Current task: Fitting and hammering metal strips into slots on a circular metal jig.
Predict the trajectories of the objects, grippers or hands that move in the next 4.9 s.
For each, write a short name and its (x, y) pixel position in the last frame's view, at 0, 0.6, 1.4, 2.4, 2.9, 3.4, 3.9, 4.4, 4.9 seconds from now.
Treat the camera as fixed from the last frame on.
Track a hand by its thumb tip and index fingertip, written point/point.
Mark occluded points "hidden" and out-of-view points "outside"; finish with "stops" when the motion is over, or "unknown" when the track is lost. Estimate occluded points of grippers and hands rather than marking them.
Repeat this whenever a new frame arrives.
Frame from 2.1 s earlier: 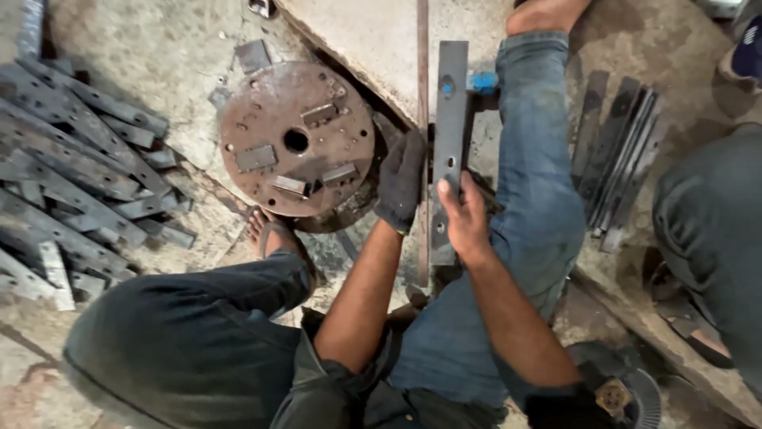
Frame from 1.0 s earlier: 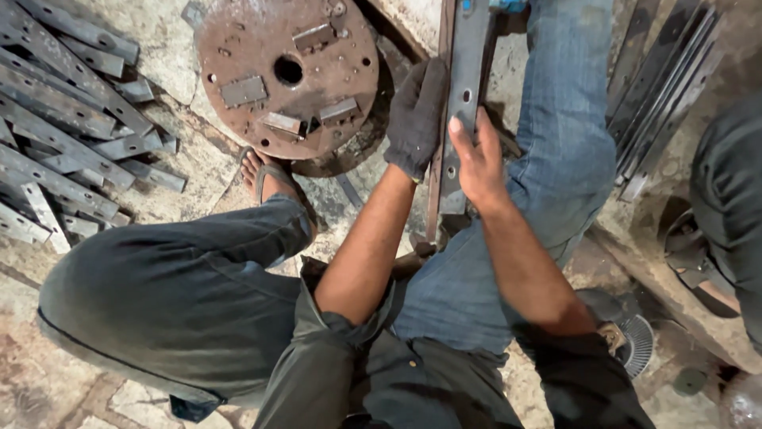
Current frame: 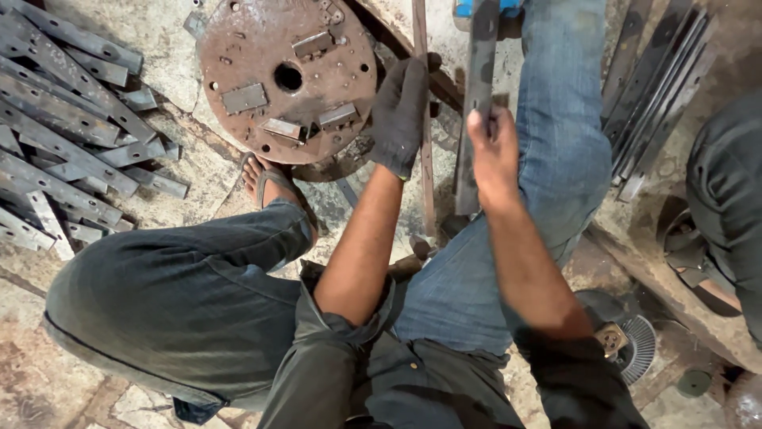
flat grey metal strip with holes: (477, 95) (463, 102) stops
long rusty metal bar: (423, 83) (441, 97) (445, 96) (445, 99) (446, 98) (444, 100) (442, 100) (450, 99) (452, 99)
left hand: (417, 64)/(430, 56) (438, 80)/(441, 72) (443, 78)/(447, 71) (441, 74)/(447, 67) (441, 74)/(448, 70) (441, 76)/(447, 73) (440, 76)/(442, 67) (449, 77)/(440, 55) (450, 77)/(450, 57)
right hand: (475, 113)/(470, 115) (456, 120)/(463, 116) (460, 114)/(462, 106) (459, 114)/(463, 107) (460, 113)/(462, 108) (459, 114)/(461, 109) (464, 115)/(464, 109) (453, 117)/(462, 88) (459, 125)/(467, 93)

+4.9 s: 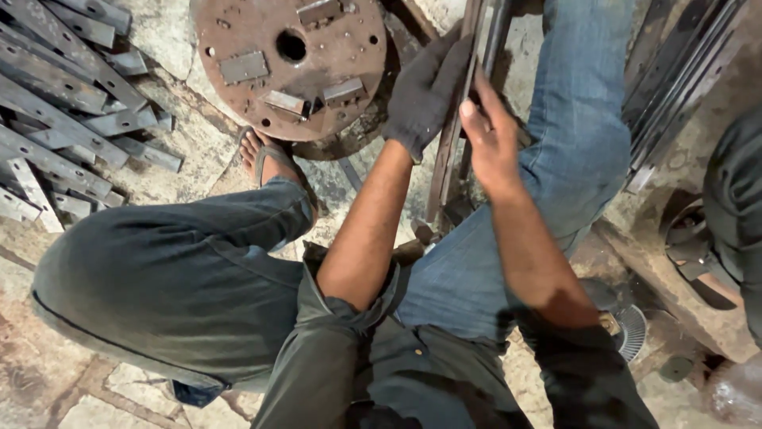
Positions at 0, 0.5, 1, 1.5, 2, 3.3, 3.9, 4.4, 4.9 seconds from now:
flat grey metal strip with holes: (472, 81) (469, 84) (471, 85) (472, 83) (476, 81) (479, 87) (475, 94) (460, 95) (457, 93)
long rusty metal bar: (460, 77) (458, 83) (460, 81) (462, 79) (452, 64) (468, 84) (468, 80) (461, 75) (453, 84)
left hand: (460, 53)/(460, 30) (463, 51)/(460, 28) (464, 53)/(459, 30) (467, 49)/(459, 25) (455, 44)/(448, 27) (474, 67)/(469, 42) (470, 57)/(466, 49) (459, 68)/(448, 52) (458, 72)/(459, 68)
right hand: (466, 106)/(475, 71) (467, 104)/(478, 70) (468, 106)/(477, 67) (470, 104)/(480, 64) (473, 105)/(485, 68) (484, 93)/(470, 112) (478, 95)/(464, 112) (457, 104)/(453, 101) (449, 115)/(446, 103)

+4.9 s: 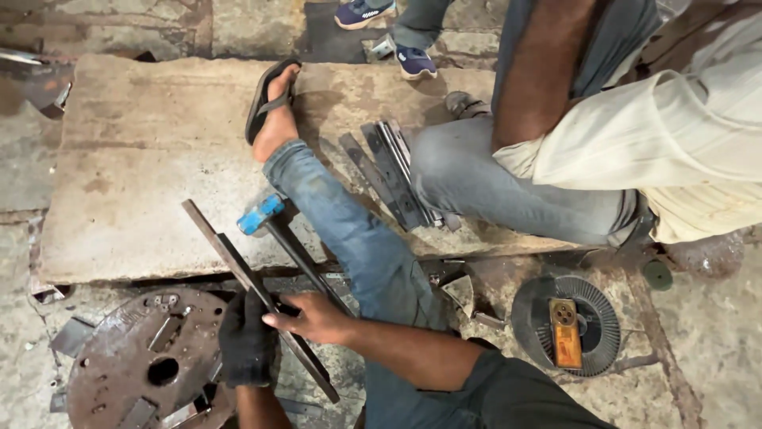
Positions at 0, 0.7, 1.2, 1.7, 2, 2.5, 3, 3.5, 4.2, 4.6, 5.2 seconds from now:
right hand: (268, 321)/(273, 309) (266, 323)/(270, 318) (267, 320)/(278, 323) (285, 313)/(285, 305) (280, 304)/(296, 309) (277, 300)/(293, 313) (271, 304)/(290, 312) (273, 300)/(290, 313) (271, 311)/(276, 309) (267, 317)/(269, 311) (273, 312)/(280, 315)

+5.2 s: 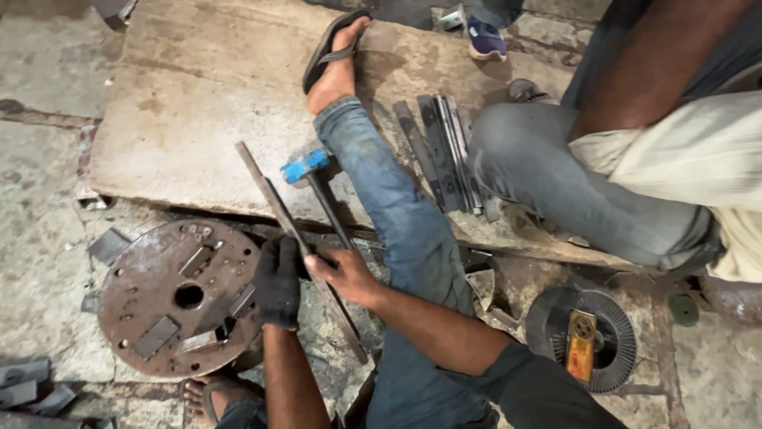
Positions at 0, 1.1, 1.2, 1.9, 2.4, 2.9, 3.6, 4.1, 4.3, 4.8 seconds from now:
right hand: (310, 261)/(314, 266) (303, 261)/(304, 255) (301, 264)/(306, 264) (314, 259)/(321, 265) (316, 247)/(333, 261) (313, 242)/(323, 262) (317, 245)/(332, 261) (314, 245)/(323, 261) (316, 245)/(325, 261) (308, 260)/(314, 248)

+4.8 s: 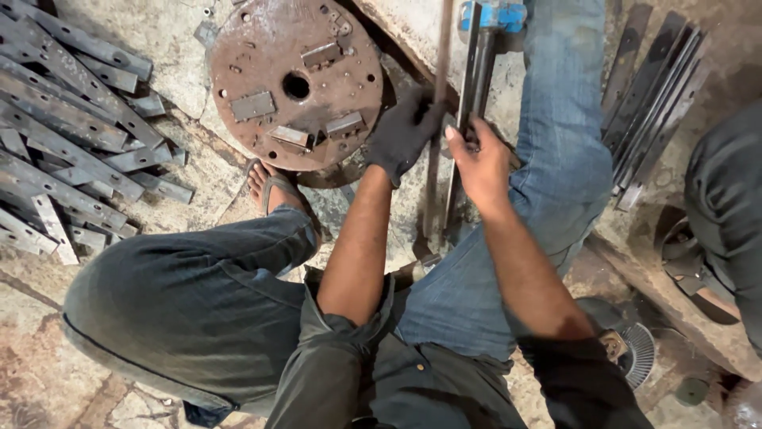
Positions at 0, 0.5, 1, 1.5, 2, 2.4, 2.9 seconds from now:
flat grey metal strip with holes: (462, 117) (459, 110) (431, 109) (423, 73) (436, 30) (446, 17) (445, 32)
long rusty metal bar: (438, 105) (406, 159) (398, 197) stops
blue-headed hammer: (483, 69) (483, 69) (483, 69) (468, 75) (475, 83) (481, 88) (484, 70)
left hand: (447, 107)/(440, 97) (412, 158)/(402, 160) (395, 137)/(403, 143) (400, 133)/(408, 151) (412, 89)/(412, 113) (426, 67)/(401, 85) (427, 73)/(413, 98)
right hand: (450, 131)/(460, 121) (432, 141)/(450, 109) (440, 119)/(428, 96) (450, 100)/(463, 62) (461, 115)/(482, 110) (472, 122)/(482, 121) (475, 87)/(484, 94)

